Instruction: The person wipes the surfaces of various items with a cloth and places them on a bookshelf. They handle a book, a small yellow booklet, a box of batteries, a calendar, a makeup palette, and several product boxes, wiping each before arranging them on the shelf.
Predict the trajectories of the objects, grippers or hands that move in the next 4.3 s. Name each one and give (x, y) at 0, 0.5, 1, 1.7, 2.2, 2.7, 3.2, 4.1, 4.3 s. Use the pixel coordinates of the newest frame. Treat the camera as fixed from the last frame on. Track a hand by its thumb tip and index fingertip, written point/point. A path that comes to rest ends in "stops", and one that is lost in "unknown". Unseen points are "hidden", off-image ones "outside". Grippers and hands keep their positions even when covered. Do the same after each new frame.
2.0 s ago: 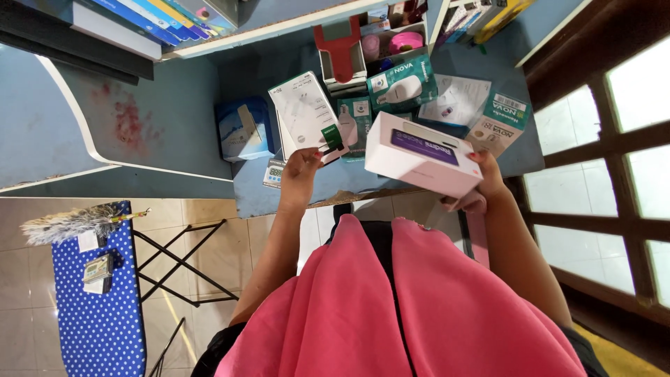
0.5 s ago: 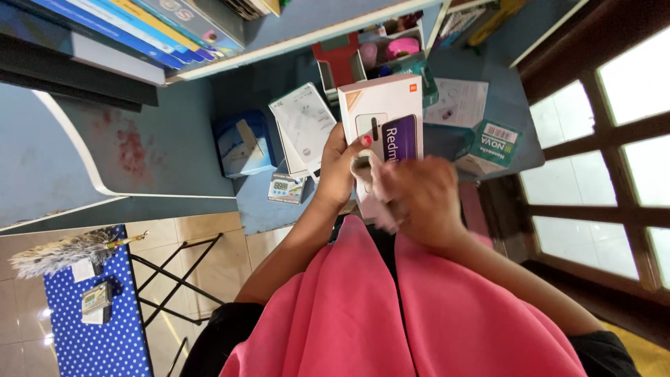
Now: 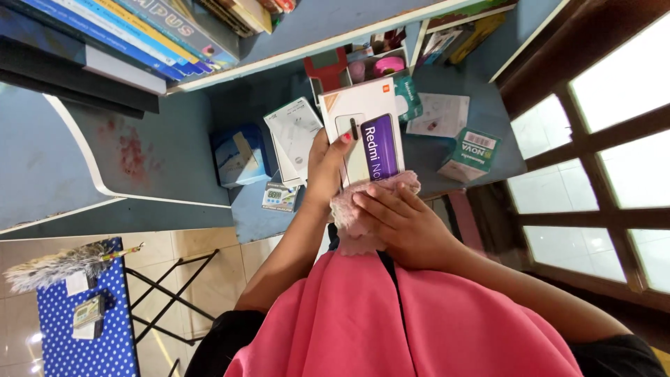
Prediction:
white and purple Redmi phone box: (364, 141) (380, 133) (346, 166) (267, 251) (173, 305) (65, 338) outside outside outside
pink cloth: (364, 209) (394, 167) (354, 210) (267, 177) (219, 187) (169, 261) (40, 368) (123, 296) (147, 296)
left hand: (348, 138)/(351, 126) (359, 136)/(361, 118) (326, 173)/(336, 147) (263, 237)/(267, 198) (154, 296)/(175, 248) (111, 330)/(101, 293) (68, 369)/(99, 324) outside/(80, 347) outside/(54, 348)
right hand: (388, 228)/(362, 202) (400, 207)/(391, 183) (364, 238)/(361, 217) (291, 211)/(275, 175) (229, 227)/(220, 213) (177, 300)/(176, 286) outside (133, 303)/(120, 293) (150, 285)/(142, 290)

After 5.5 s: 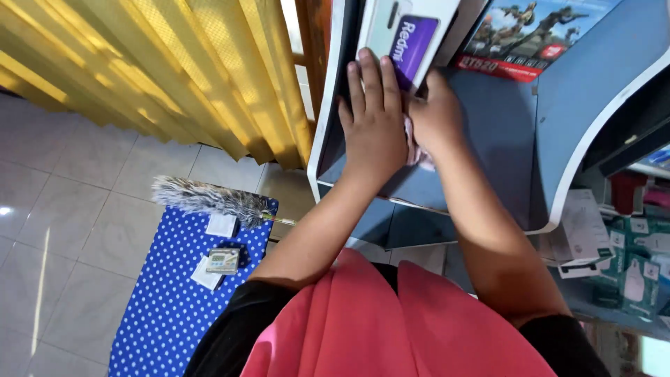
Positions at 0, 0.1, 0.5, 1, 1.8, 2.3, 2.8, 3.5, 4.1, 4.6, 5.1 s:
white and purple Redmi phone box: (406, 37) (405, 46) (414, 54) (433, 57) hidden hidden hidden hidden hidden hidden hidden
pink cloth: (417, 149) (416, 148) (427, 152) (585, 226) (584, 301) (551, 264) (578, 270) (598, 262) (613, 263) (482, 341) (453, 226)
white iPhone box: (574, 255) (574, 255) (574, 255) (574, 255) (574, 255) (581, 204) (601, 203) (611, 217) (644, 255) (545, 279) (444, 311)
white and green charger box: (582, 230) (582, 230) (582, 230) (582, 230) (582, 230) (582, 230) (611, 200) (571, 207) stops
left hand: (401, 115)/(380, 64) (408, 126)/(384, 75) (415, 156)/(395, 89) (487, 226)/(507, 163) (532, 255)/(523, 251) (533, 228)/(525, 227) (552, 228)/(537, 233) (541, 241)/(521, 245) (525, 272)/(519, 245) (453, 296)/(448, 262) (392, 321)/(390, 283)
right hand: (402, 95)/(411, 77) (405, 91)/(416, 71) (413, 97)/(426, 85) (590, 257)/(617, 208) (607, 289)/(590, 282) (574, 249)/(560, 248) (593, 251)/(578, 249) (608, 272)/(594, 252) (598, 292)/(604, 277) (505, 331)/(485, 316) (467, 256)/(459, 236)

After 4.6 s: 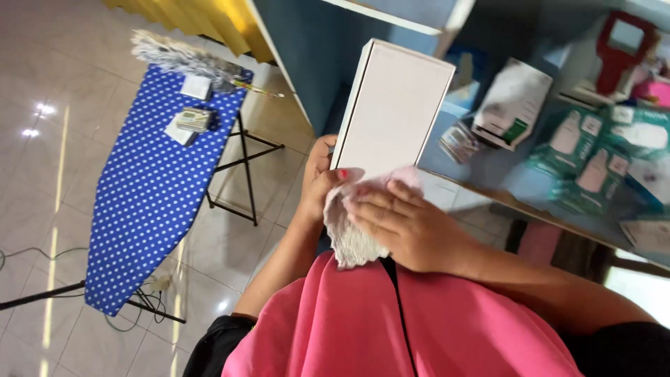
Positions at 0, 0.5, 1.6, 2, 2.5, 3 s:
pink cloth: (361, 218) (333, 87) (345, 197) (444, 121) (319, 158) (320, 163)
white iPhone box: (389, 120) (306, 159) (301, 144) (302, 150) (307, 167) (315, 159)
left hand: (340, 174)/(346, 142) (279, 205)/(285, 169) (271, 158)/(327, 143) (268, 178)/(300, 148) (272, 180)/(310, 149) (273, 178)/(308, 149)
right hand: (390, 208)/(364, 191) (351, 125)/(340, 99) (334, 201)/(340, 183) (427, 146)/(436, 113) (314, 221)/(288, 187) (326, 197)/(315, 174)

